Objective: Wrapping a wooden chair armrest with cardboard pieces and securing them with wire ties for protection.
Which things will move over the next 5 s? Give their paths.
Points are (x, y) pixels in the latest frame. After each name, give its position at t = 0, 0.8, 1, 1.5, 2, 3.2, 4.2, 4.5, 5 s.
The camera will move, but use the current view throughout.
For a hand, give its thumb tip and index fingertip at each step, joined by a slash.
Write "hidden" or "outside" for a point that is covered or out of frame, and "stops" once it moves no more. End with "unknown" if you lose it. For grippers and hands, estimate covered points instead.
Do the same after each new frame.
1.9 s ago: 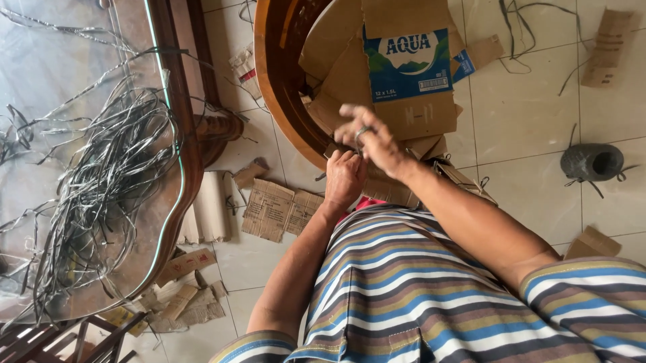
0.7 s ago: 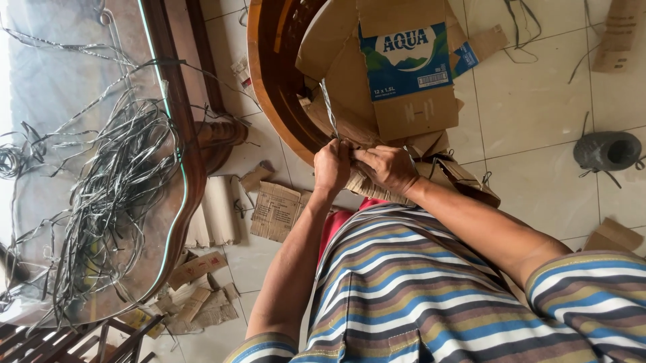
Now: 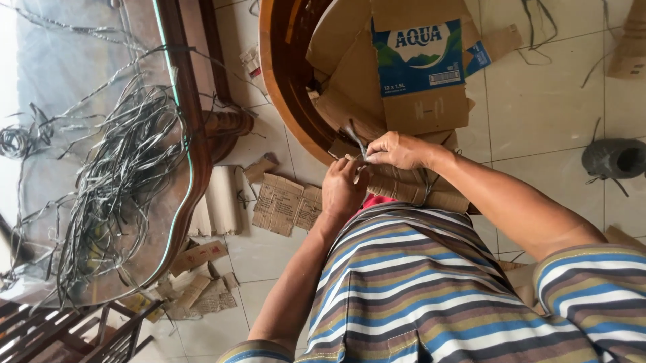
gray plastic tie strip: (361, 151) (365, 151) (366, 156) (363, 158) (359, 168) (366, 163) (362, 171) (362, 169) (356, 175)
left hand: (365, 171)/(362, 165) (374, 173)/(370, 168) (378, 173)/(368, 183) (363, 190)/(364, 197) (346, 180)/(344, 188) (360, 173)/(347, 185) (356, 172)/(341, 187) (316, 153)/(321, 167) (322, 206)/(323, 208)
right hand: (370, 161)/(366, 164) (371, 158)/(367, 164) (369, 162)/(368, 166) (361, 165)/(362, 169) (370, 151)/(375, 152) (379, 116)/(384, 131) (369, 198)/(360, 174) (369, 201)/(359, 177) (372, 200)/(358, 180)

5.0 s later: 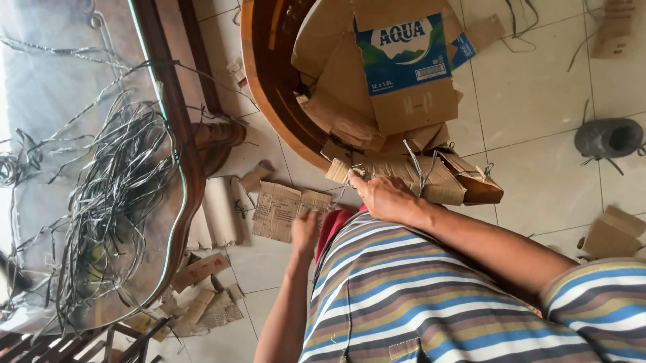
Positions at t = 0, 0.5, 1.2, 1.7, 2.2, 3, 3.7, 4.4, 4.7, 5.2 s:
gray plastic tie strip: (348, 175) (340, 181) (338, 158) (357, 159) (357, 168) (339, 149) (335, 161) (336, 163) stops
left hand: (317, 210)/(318, 212) (334, 185)/(338, 191) (348, 173)/(350, 180) (351, 171)/(351, 174) (355, 173)/(355, 171) (349, 171)/(349, 171) (347, 170)/(348, 171) (339, 178)/(327, 165) (337, 193)/(339, 188) (352, 185)/(342, 187)
right hand: (366, 200)/(350, 180) (365, 196)/(349, 175) (370, 199)/(365, 198) (373, 192)/(371, 190) (362, 162)/(367, 159) (370, 139)/(360, 125) (350, 181)/(333, 158) (349, 180)/(348, 178) stops

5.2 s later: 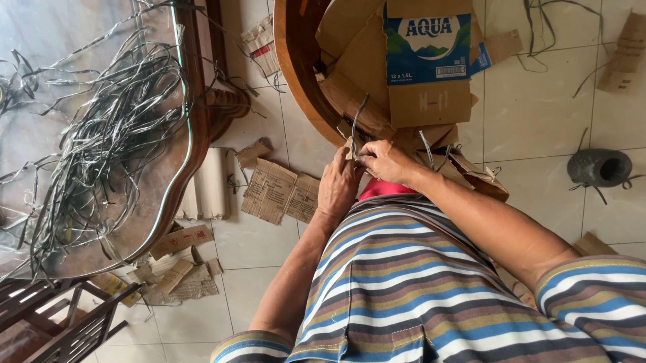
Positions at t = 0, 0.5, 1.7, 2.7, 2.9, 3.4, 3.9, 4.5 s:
gray plastic tie strip: (354, 146) (348, 144) (369, 152) (369, 152) (369, 152) (369, 152) hidden hidden
left hand: (364, 166)/(354, 167) (360, 171)/(354, 177) (310, 269)/(313, 269) (351, 309)/(364, 308) (353, 301)/(359, 303) (383, 302)/(366, 308) (348, 290)/(346, 292) (354, 289)/(349, 289)
right hand: (360, 160)/(356, 163) (359, 164)/(358, 164) (386, 155)/(393, 149) (387, 153)/(393, 145) (389, 156)/(391, 145) (380, 253)/(365, 243) (338, 198)/(338, 191) (316, 197)/(318, 193)

